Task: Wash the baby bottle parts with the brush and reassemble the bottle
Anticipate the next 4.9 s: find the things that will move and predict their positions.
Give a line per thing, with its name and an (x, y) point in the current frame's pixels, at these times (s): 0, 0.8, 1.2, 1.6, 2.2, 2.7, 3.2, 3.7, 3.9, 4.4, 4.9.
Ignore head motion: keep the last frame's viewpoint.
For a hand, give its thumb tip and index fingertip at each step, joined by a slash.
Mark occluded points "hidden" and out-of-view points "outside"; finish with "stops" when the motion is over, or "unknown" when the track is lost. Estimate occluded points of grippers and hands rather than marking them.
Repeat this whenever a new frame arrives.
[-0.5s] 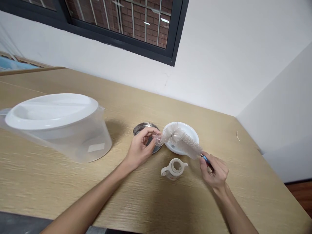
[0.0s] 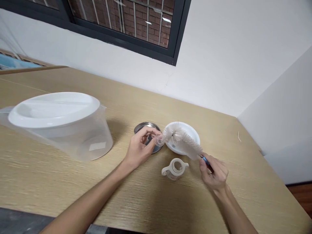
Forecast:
bottle brush with blue handle: (188, 144) (193, 144) (201, 138) (195, 142) (185, 145) (191, 144) (188, 140) (192, 134) (197, 132) (202, 131) (209, 127)
clear silicone nipple: (160, 140) (168, 145) (170, 141) (169, 140) (160, 137) (160, 131) (163, 135) (167, 138) (158, 132) (156, 142) hidden
left hand: (161, 136)/(160, 135) (161, 144)/(163, 144) (162, 142)/(163, 143) (163, 144)/(163, 144) (159, 139)/(157, 138) (158, 137)/(153, 135) (159, 140)/(155, 139) (162, 141)/(161, 139) (156, 134)/(153, 134) (154, 137)/(152, 140) (182, 142)/(188, 138)
right hand: (201, 160)/(201, 154) (203, 159)/(202, 155) (206, 156)/(205, 153) (203, 156)/(202, 153) (202, 158)/(199, 153) (205, 158)/(203, 153) (202, 156)/(200, 150) (203, 152)/(201, 146) (207, 151)/(205, 146) (211, 149)/(209, 146) (218, 145)/(214, 145)

